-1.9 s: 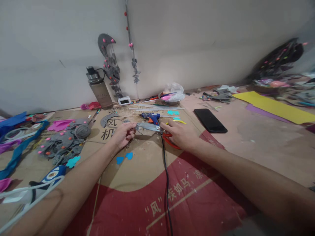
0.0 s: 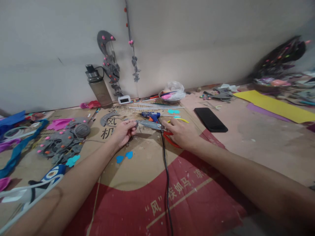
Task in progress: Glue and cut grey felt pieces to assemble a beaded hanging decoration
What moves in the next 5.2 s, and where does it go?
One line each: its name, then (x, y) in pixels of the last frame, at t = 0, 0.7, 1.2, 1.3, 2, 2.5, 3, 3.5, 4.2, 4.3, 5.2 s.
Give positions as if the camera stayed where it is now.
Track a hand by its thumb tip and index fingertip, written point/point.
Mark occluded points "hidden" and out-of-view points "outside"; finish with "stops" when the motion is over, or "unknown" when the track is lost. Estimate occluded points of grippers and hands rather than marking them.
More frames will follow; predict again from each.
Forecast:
scissors with red and yellow handles: (162, 128) (161, 130) (161, 131) (161, 131) (163, 133) (160, 148) (151, 150) stops
small grey felt piece: (137, 123) (137, 126) (137, 127) (137, 126) (132, 119) (126, 113) (121, 109) (110, 115) (111, 116) (109, 116) (115, 125)
left hand: (139, 123)/(136, 124) (137, 126)/(135, 127) (137, 128)/(134, 128) (137, 128)/(134, 128) (132, 123)/(132, 117) (125, 114)/(125, 113) (120, 111)/(119, 109) (104, 119)/(103, 115) (111, 121)/(106, 117) (106, 120)/(101, 118) (118, 129)/(116, 122)
right hand: (168, 129)/(162, 123) (170, 131)/(162, 126) (170, 131)/(162, 128) (169, 131)/(162, 127) (167, 136)/(164, 132) (165, 147)/(160, 144) (128, 134)/(125, 137) (127, 185)/(120, 175) (125, 127)/(120, 122) (126, 127)/(120, 121) (130, 126)/(127, 120)

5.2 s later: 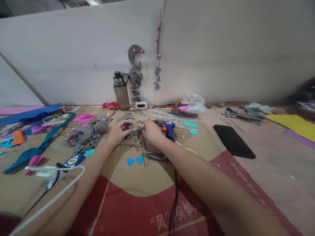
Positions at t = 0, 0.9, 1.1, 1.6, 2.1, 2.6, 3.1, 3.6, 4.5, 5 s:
left hand: (134, 131)/(133, 124) (131, 125)/(131, 120) (132, 125)/(131, 120) (136, 128)/(136, 121) (134, 126)/(134, 121) (135, 126)/(133, 128) (134, 127)/(132, 126) (132, 124)/(133, 127) (131, 126)/(128, 127) (129, 122)/(129, 122)
right hand: (144, 130)/(142, 123) (142, 130)/(142, 127) (141, 126)/(139, 120) (139, 124)/(136, 124) (138, 125)/(133, 122) (136, 125)/(133, 125) (138, 123)/(135, 124) (138, 123)/(137, 127) (140, 129)/(141, 127) (141, 126)/(140, 125)

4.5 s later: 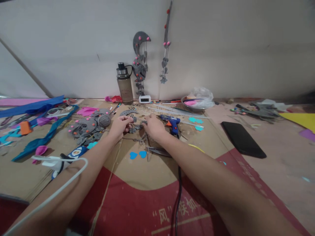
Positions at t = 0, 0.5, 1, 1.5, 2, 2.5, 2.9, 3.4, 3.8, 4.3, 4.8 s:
left hand: (135, 119)/(131, 120) (133, 115)/(132, 115) (133, 119)/(135, 120) (132, 119)/(133, 118) (134, 122)/(137, 117) (133, 119)/(132, 118) (135, 119)/(134, 120) (138, 120)/(136, 120) stops
right hand: (143, 123)/(145, 122) (144, 120)/(143, 119) (140, 116)/(139, 118) (141, 118)/(139, 120) (141, 119)/(139, 121) (145, 118)/(143, 118) (143, 124)/(145, 123) (144, 124)/(145, 119) stops

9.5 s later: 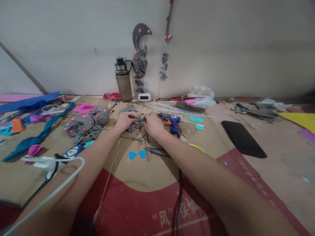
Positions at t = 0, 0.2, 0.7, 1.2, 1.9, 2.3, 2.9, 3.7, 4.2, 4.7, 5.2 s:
left hand: (137, 121)/(137, 118) (137, 121)/(138, 118) (137, 121)/(137, 119) (138, 120)/(138, 119) (138, 119)/(138, 119) (138, 119)/(138, 115) (138, 119)/(139, 117) (137, 118)/(137, 116) (137, 120)/(142, 111) stops
right hand: (144, 122)/(144, 119) (144, 122)/(144, 120) (144, 122)/(145, 118) (145, 121)/(144, 118) (146, 122)/(143, 120) (147, 123)/(143, 122) (147, 124)/(144, 122) (166, 118)/(165, 117) (144, 130)/(143, 125) (145, 130)/(143, 125) (167, 115)/(172, 117)

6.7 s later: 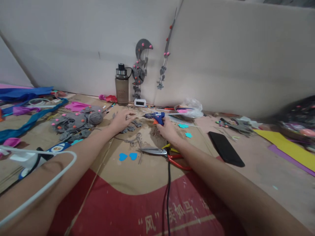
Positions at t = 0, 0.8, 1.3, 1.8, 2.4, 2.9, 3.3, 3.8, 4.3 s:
scissors with red and yellow handles: (168, 153) (173, 148) (188, 145) (200, 142) stops
blue hot glue gun: (158, 117) (158, 123) (158, 123) (157, 122) (157, 121) (157, 121) (157, 122) (156, 115) (152, 115)
left hand: (135, 118)/(135, 116) (129, 115)/(130, 115) (127, 116)/(129, 116) unknown
right hand: (157, 124)/(159, 121) (182, 154)/(175, 143) unknown

